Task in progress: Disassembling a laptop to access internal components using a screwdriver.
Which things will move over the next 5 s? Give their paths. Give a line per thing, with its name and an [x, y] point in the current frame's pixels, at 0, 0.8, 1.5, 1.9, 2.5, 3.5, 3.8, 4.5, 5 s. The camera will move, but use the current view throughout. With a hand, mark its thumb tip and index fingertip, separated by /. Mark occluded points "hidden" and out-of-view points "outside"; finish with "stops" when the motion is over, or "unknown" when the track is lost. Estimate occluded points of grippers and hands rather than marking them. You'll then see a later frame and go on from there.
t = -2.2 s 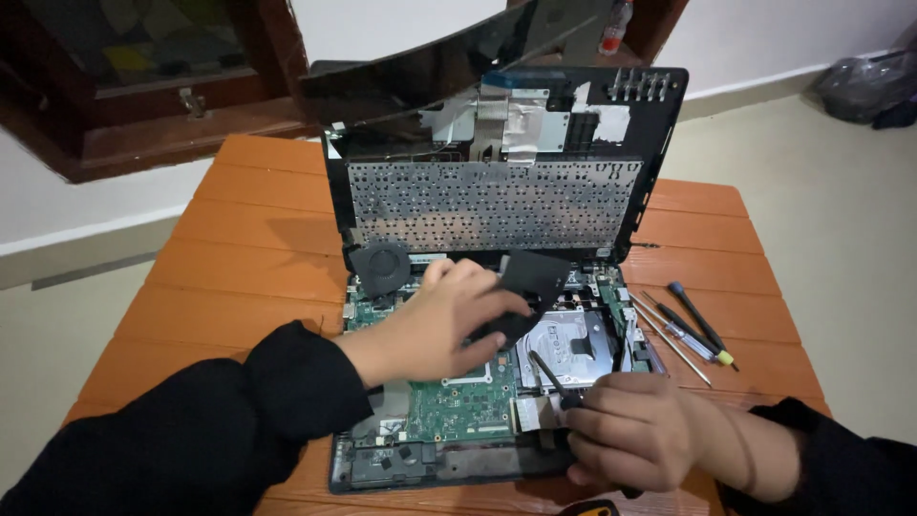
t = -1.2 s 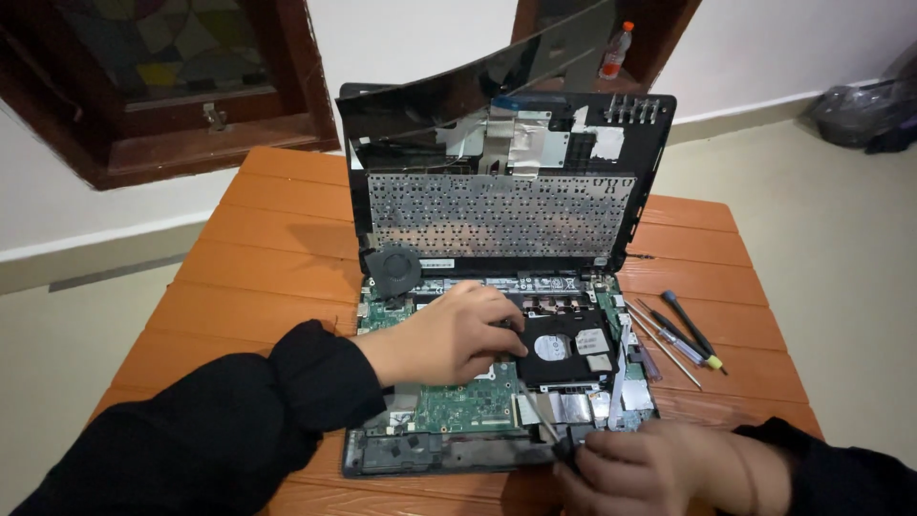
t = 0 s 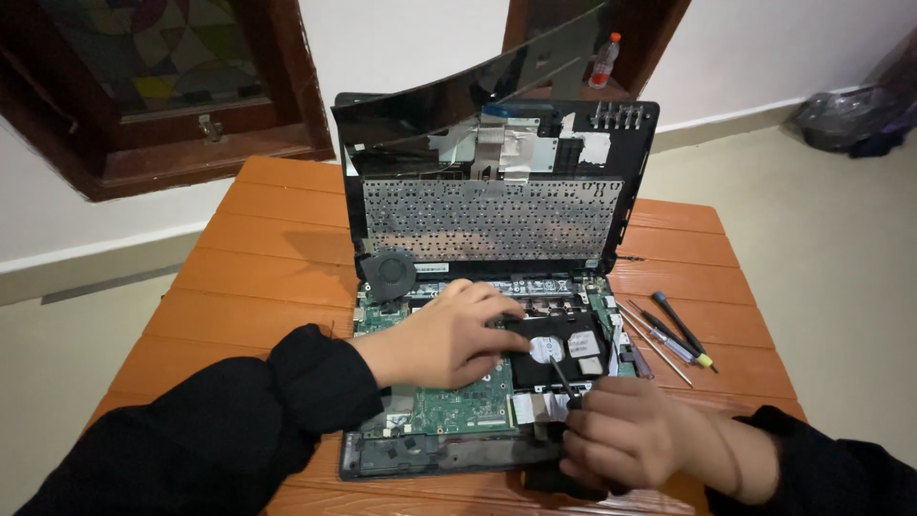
black-handled screwdriver: [582, 410] [632, 361] [634, 359] [663, 334] [665, 344] [645, 348] [643, 348] [642, 353] [640, 356]
left hand: [490, 361]/[523, 349] [502, 371]/[525, 360] [500, 369]/[524, 358] [502, 373]/[524, 361] [516, 388]/[542, 364] stops
right hand: [558, 455]/[567, 441] [595, 354]/[591, 373] [591, 352]/[597, 351] [620, 316]/[614, 336] [621, 331]/[616, 338] [594, 329]/[603, 338] [593, 330]/[599, 338] [592, 334]/[596, 340] [589, 337]/[600, 349]

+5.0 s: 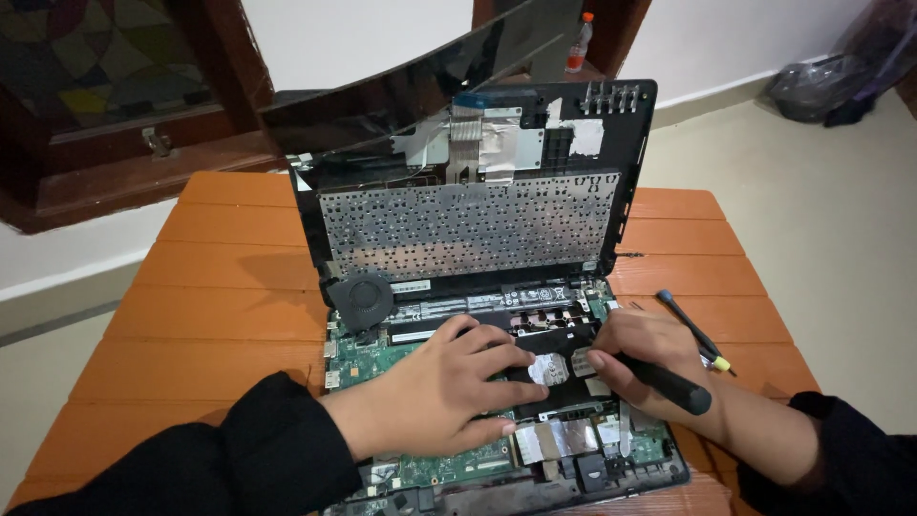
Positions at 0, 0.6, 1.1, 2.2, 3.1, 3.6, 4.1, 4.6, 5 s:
black-handled screwdriver: [648, 376] [647, 377] [660, 416] [614, 441] [604, 434] [602, 434] [615, 447] [616, 430] [611, 428]
left hand: [508, 425]/[540, 393] [509, 424]/[541, 395] [505, 422]/[537, 394] [504, 422]/[530, 392] [497, 420]/[527, 391] [497, 424]/[526, 395] [501, 423]/[525, 394] [498, 421]/[526, 395] [494, 416]/[516, 394]
right hand: [589, 358]/[602, 369] [589, 361]/[602, 371] [609, 439]/[602, 386] [574, 487]/[567, 417] [559, 463]/[560, 418] [556, 458]/[561, 419] [564, 449]/[571, 425] [567, 422]/[577, 409] [559, 413]/[573, 404]

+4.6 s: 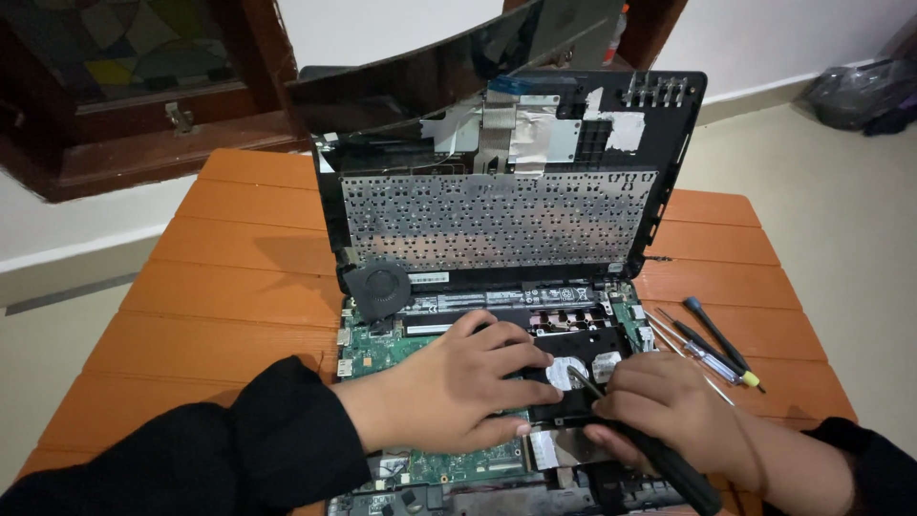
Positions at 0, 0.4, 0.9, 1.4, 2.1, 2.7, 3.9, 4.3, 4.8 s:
black-handled screwdriver: [643, 440] [639, 437] [629, 448] [643, 433] [643, 416] [646, 424] [642, 448] stops
left hand: [521, 422]/[552, 397] [517, 417]/[541, 395] [518, 417]/[539, 397] [518, 415]/[540, 397] [519, 413]/[562, 372] [517, 414]/[542, 376] stops
right hand: [591, 428]/[603, 415] [584, 418]/[599, 409] [571, 449]/[583, 423] [590, 445]/[599, 395] [586, 421]/[602, 392] [591, 427]/[601, 395] [580, 441]/[598, 418] stops

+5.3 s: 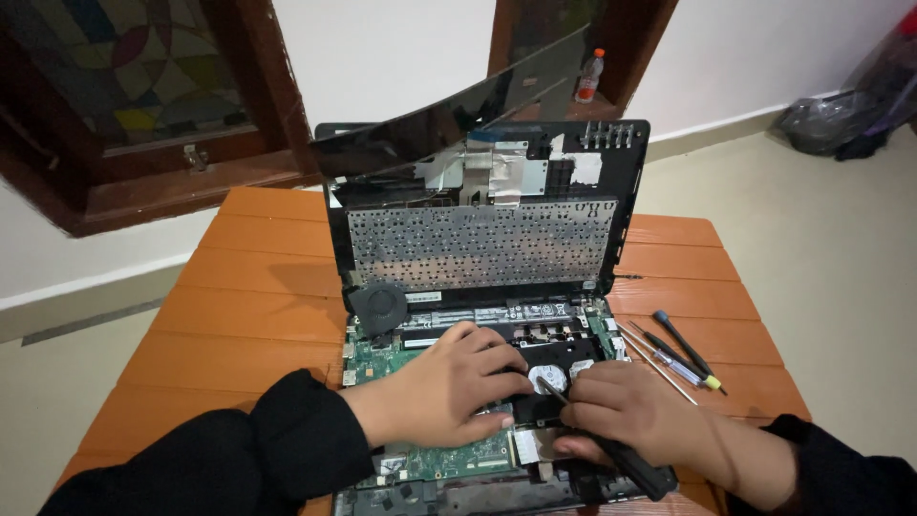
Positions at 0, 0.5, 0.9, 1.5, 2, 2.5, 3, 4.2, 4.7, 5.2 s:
black-handled screwdriver: [606, 441] [605, 443] [605, 447] [604, 448] [605, 449] [754, 421] [750, 212] [633, 414] [641, 413] [584, 327]
opened black laptop: [480, 312] [480, 312] [480, 312] [480, 312] [480, 312] [482, 302] [488, 285] [482, 321] stops
left hand: [506, 419]/[524, 391] [506, 419]/[524, 391] [503, 419]/[538, 365] [505, 418]/[524, 384] [502, 417]/[521, 383] [295, 375]/[284, 265] [428, 333]/[408, 342] [408, 448]/[417, 429] [505, 403]/[520, 380] [504, 400]/[510, 367]
right hand: [554, 440]/[568, 425] [553, 442]/[569, 426] [556, 444]/[571, 432] [554, 445]/[569, 430] [554, 447]/[569, 429] [718, 370]/[708, 348] [720, 198]/[697, 199] [604, 420]/[591, 411] [607, 414]/[586, 399] [542, 334]/[537, 326]

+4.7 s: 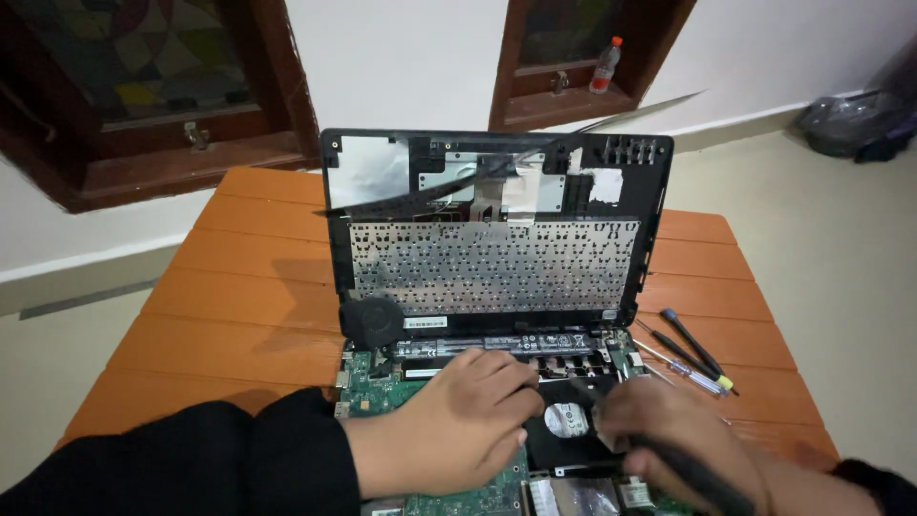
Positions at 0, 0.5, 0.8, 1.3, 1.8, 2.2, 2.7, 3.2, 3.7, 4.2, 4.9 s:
black-handled screwdriver: [666, 459] [604, 354] [584, 365] [591, 377] [600, 379] [600, 369] [663, 335] [647, 342] [610, 343] [605, 337] [701, 282]
left hand: [515, 437]/[532, 412] [513, 434]/[520, 397] [513, 434]/[524, 392] [514, 434]/[523, 396] [512, 433]/[518, 397] [513, 432]/[518, 397] [513, 434]/[523, 396] [515, 434]/[523, 397] [514, 431]/[521, 395] [515, 431]/[525, 393] [519, 433]/[529, 395]
right hand: [629, 459]/[604, 434] [557, 360]/[551, 348] [544, 371]/[534, 351] [552, 366]/[543, 349] [556, 367]/[555, 351] [557, 366]/[548, 350] [615, 332]/[618, 340] [604, 345]/[599, 329] [603, 337]/[566, 307] [596, 335]/[579, 309] [671, 280]/[662, 276]

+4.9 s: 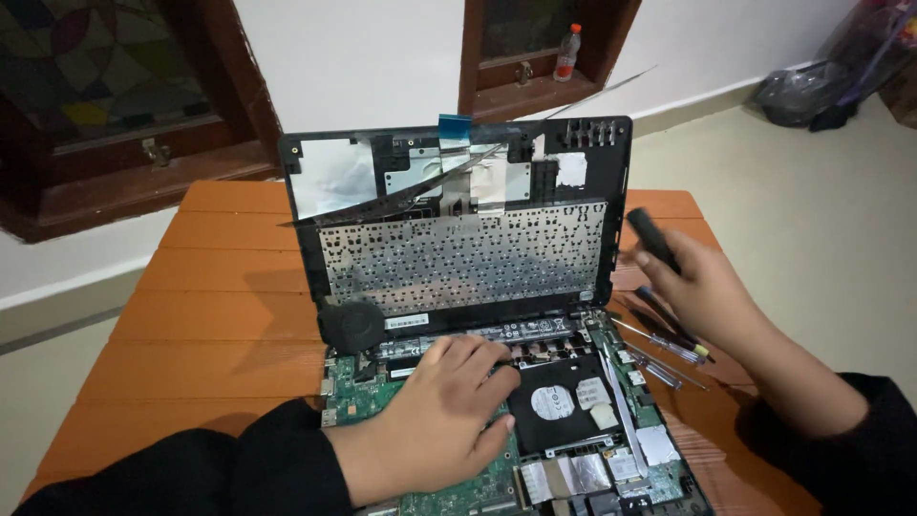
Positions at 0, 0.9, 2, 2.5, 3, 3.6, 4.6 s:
black-handled screwdriver: [668, 262] [633, 237] [615, 239] [611, 240] [607, 245] [618, 243] [661, 244]
glossy black plastic sheet: [437, 181] [437, 181] [399, 65] [425, 146] [451, 299] stops
left hand: [504, 425]/[511, 387] [496, 412]/[491, 366] [333, 120]/[329, 114] [386, 214]/[402, 159] [342, 145]/[343, 89] [327, 182]/[312, 131] [314, 209]/[300, 175]
right hand: [640, 263]/[631, 259] [608, 233]/[609, 232] [595, 238]/[595, 226] [592, 236]/[594, 228] [592, 238]/[592, 228] [602, 241]/[602, 224] [634, 227]/[647, 211]

